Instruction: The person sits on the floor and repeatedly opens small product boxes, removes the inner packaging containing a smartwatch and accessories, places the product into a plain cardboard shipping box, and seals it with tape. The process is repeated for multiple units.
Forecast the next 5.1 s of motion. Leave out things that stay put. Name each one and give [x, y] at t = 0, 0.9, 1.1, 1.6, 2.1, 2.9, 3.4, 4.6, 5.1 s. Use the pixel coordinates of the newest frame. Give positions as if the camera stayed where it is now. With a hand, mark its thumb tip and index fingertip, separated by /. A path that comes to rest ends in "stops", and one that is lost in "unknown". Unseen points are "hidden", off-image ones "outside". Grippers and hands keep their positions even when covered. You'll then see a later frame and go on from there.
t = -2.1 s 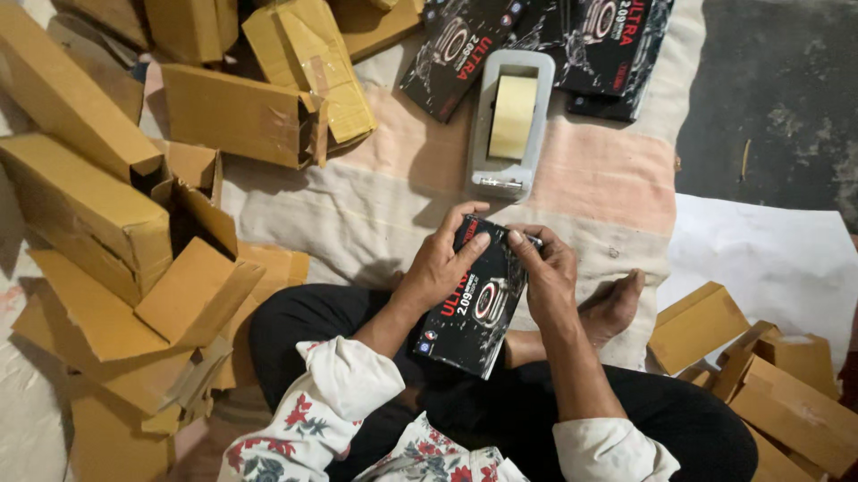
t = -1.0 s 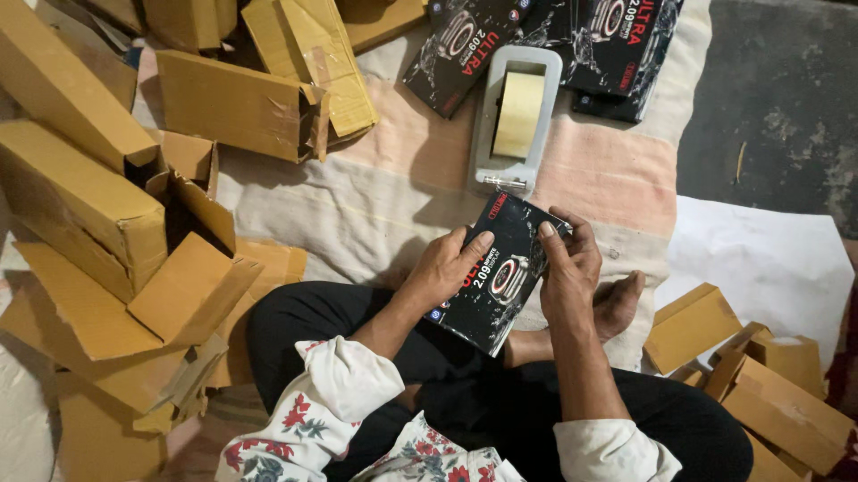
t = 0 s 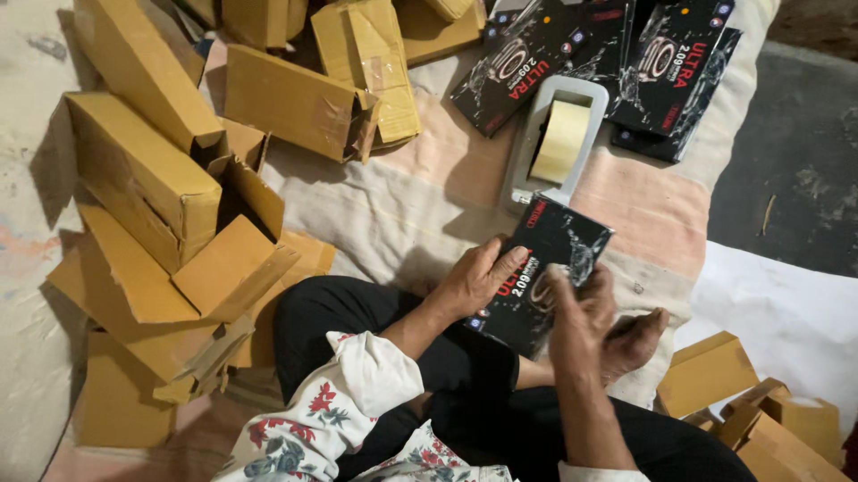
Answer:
black ULTRA smartwatch box: [539, 274] [584, 251] [578, 257] [564, 256] [570, 251] stops
plain brown cardboard shipping box: [145, 74] [145, 74] [145, 74] [145, 74] [145, 74] [145, 74] [100, 57] [485, 327] [503, 347]
left hand: [519, 252]/[516, 255] [512, 253]/[503, 256] [511, 253]/[501, 256] [406, 194]/[421, 207] [435, 204]/[445, 220] [392, 139]/[400, 147] [174, 66]/[68, 16] [485, 262]/[495, 239] [542, 297]/[524, 285]
right hand: [556, 271]/[571, 261] [611, 248]/[610, 239] [593, 255]/[605, 244] [599, 255]/[612, 252] [559, 276]/[559, 265] [551, 265]/[549, 259] [543, 273]/[539, 265] [525, 298]/[532, 265] [574, 291]/[564, 274]

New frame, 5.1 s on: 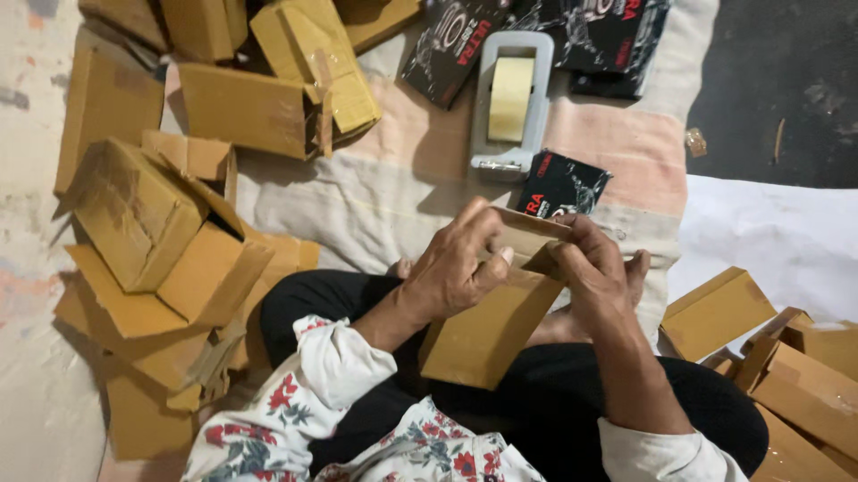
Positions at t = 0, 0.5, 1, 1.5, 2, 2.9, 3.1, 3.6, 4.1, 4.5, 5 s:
black ULTRA smartwatch box: [560, 198] [553, 214] [560, 230] [557, 192] [543, 226] [534, 260] [516, 277] [482, 298] hidden hidden hidden
plain brown cardboard shipping box: [491, 311] [476, 315] [471, 319] [474, 330] [475, 354] [481, 369] [478, 367] [474, 359] [474, 362] [482, 365] [480, 376]
left hand: [509, 251]/[491, 241] [456, 226]/[468, 203] [444, 237]/[460, 210] [455, 237]/[470, 220] [457, 248]/[474, 247] [501, 297]/[478, 285] [503, 309]/[471, 284] [496, 312]/[473, 269] [494, 320]/[475, 294] [492, 313]/[469, 292] [502, 331]/[481, 303]
right hand: [557, 246]/[546, 231] [564, 222]/[561, 212] [570, 208]/[579, 207] [591, 198]/[589, 186] [557, 222]/[572, 183] [554, 231]/[569, 203] [546, 259]/[551, 240] [507, 310]/[515, 298] [506, 327]/[511, 314] [519, 321]/[534, 310] [521, 322]/[523, 307]

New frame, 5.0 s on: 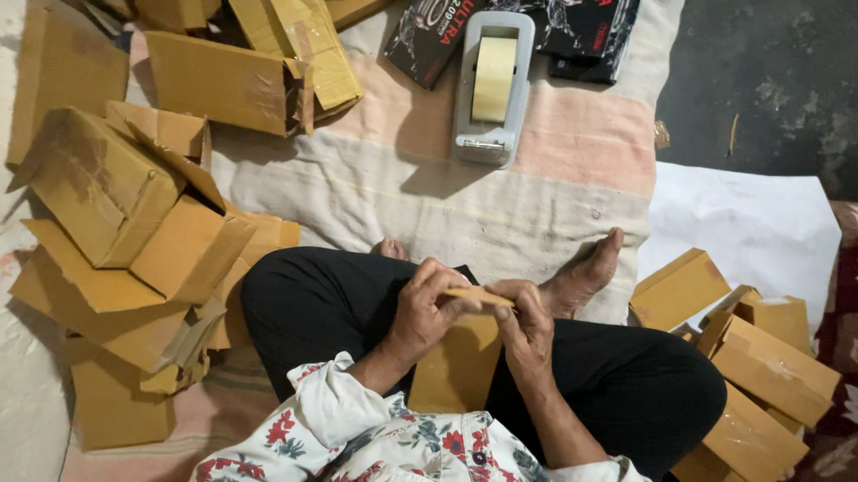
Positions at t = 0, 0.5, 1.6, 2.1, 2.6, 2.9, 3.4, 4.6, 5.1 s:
plain brown cardboard shipping box: [457, 356] [460, 356] [477, 271] [442, 279] [422, 291] [421, 290] [421, 285] [454, 270] [457, 285]
strip of clear tape: hidden hidden hidden [476, 173] [473, 164] [475, 164] [475, 154] [522, 211] [507, 217]
left hand: [479, 311]/[458, 284] [475, 312]/[469, 285] [490, 196]/[487, 184] [455, 214]/[434, 191] [436, 221]/[422, 207] [438, 222]/[422, 208] [439, 216]/[423, 202] [475, 205]/[461, 182] [483, 237]/[444, 155]
right hand: [497, 302]/[499, 287] [485, 303]/[491, 290] [491, 109]/[498, 118] [485, 176]/[485, 187] [479, 171]/[481, 187] [480, 177]/[483, 191] [481, 182]/[483, 197] [526, 209]/[527, 225] [520, 227]/[521, 247]

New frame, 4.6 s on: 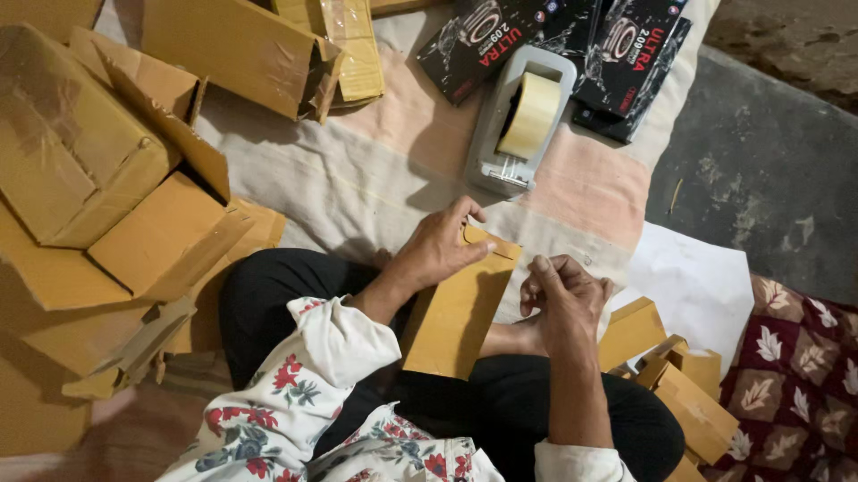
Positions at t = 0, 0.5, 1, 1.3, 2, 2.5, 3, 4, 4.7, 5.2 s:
plain brown cardboard shipping box: [459, 305] [474, 329] [484, 335] [486, 337] [478, 339] [456, 322] [489, 243] [485, 241] [476, 239] [468, 228]
strip of clear tape: [534, 257] [524, 263] [532, 283] [530, 290] [510, 293] hidden hidden hidden hidden hidden
left hand: [493, 244]/[478, 216] [513, 286]/[497, 198] [510, 310]/[557, 255] [496, 322]/[543, 284] [510, 306]/[515, 277] [475, 297]/[443, 257] [477, 197]/[431, 180] [480, 199]/[452, 160] [471, 194]/[444, 173] [478, 250]/[440, 203]
right hand: [540, 257]/[536, 271] [538, 276]/[534, 294] [534, 289]/[539, 315] [526, 296]/[534, 324] [495, 312]/[492, 325] [495, 339]/[507, 354] [532, 245]/[540, 257] [502, 240]/[541, 221] [494, 228]/[525, 211] [496, 227]/[524, 213]

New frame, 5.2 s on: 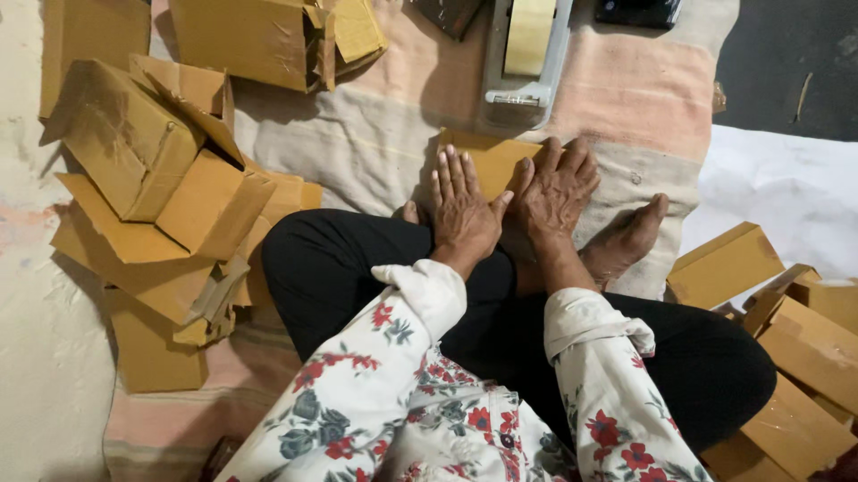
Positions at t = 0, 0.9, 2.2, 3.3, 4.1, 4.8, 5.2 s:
left hand: [509, 191]/[461, 152] [459, 184]/[470, 127] [472, 210]/[485, 138] [468, 125]/[457, 134] [458, 126]/[448, 155] [460, 117]/[452, 139] [417, 116]/[439, 145]
right hand: [523, 163]/[551, 141] [452, 184]/[470, 140] [508, 219]/[544, 144] [489, 157]/[508, 129] [566, 151]/[571, 140] stops

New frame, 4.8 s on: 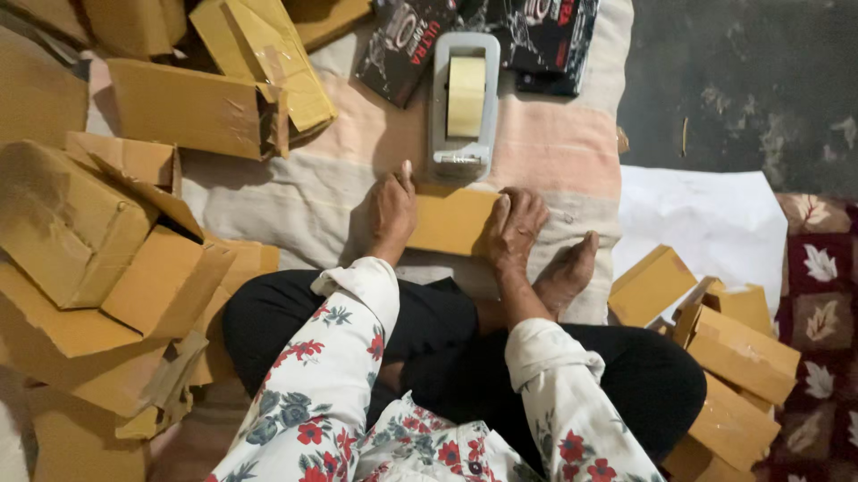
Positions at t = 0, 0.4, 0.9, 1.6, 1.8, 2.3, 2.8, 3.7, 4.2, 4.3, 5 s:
plain brown cardboard shipping box: [453, 221] [448, 215] [458, 217] [458, 214] [456, 217] [454, 222] [460, 220] [539, 219] [659, 286] stops
left hand: [408, 167]/[401, 186] [367, 166]/[388, 191] [419, 171]/[408, 186] [406, 164]/[402, 190] [400, 160]/[401, 184] [430, 257]/[437, 198] [435, 257]/[439, 194] [457, 291]/[442, 217] [428, 262]/[422, 227] [427, 260]/[421, 226] [385, 242]/[378, 220]
right hand: [505, 198]/[507, 190] [504, 198]/[506, 188] [507, 196]/[511, 188] [429, 209]/[472, 175] [464, 213]/[516, 184] [438, 262]/[450, 191] [444, 260]/[481, 195] [602, 249]/[597, 212] [685, 342]/[689, 333] [714, 358]/[718, 348] [440, 272]/[435, 258]

